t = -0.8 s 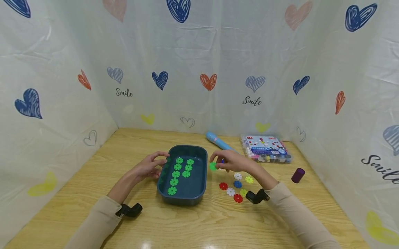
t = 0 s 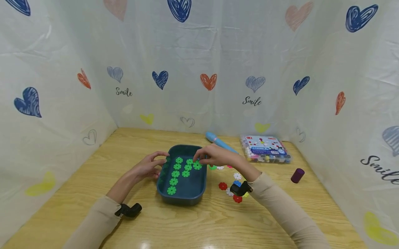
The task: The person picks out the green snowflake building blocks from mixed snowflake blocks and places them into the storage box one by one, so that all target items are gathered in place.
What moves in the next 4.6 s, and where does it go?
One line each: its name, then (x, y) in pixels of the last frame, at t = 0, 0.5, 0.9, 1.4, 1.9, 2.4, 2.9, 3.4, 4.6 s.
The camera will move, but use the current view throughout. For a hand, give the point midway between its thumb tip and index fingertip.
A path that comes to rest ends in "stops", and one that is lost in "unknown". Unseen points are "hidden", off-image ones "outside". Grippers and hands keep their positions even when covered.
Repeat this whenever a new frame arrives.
green snowflake block: (197, 165) (191, 167) (188, 170) (185, 174) (186, 175) (186, 179) stops
right hand: (194, 164) (188, 165) (184, 169) (181, 172) (181, 173) (181, 176) (183, 170) (201, 161) (212, 165)

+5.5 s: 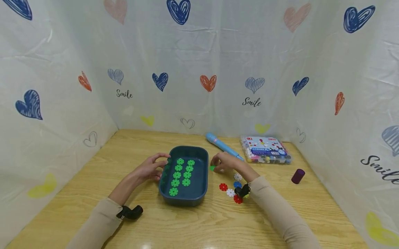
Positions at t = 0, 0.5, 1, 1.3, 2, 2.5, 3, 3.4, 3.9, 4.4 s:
green snowflake block: (213, 168) (214, 168) (216, 168) (217, 163) (216, 158) (207, 158) (198, 163) (192, 170) (187, 176) (186, 184)
right hand: (211, 169) (213, 170) (215, 167) (215, 162) (215, 158) (206, 157) (195, 161) (189, 168) (183, 174) (182, 182)

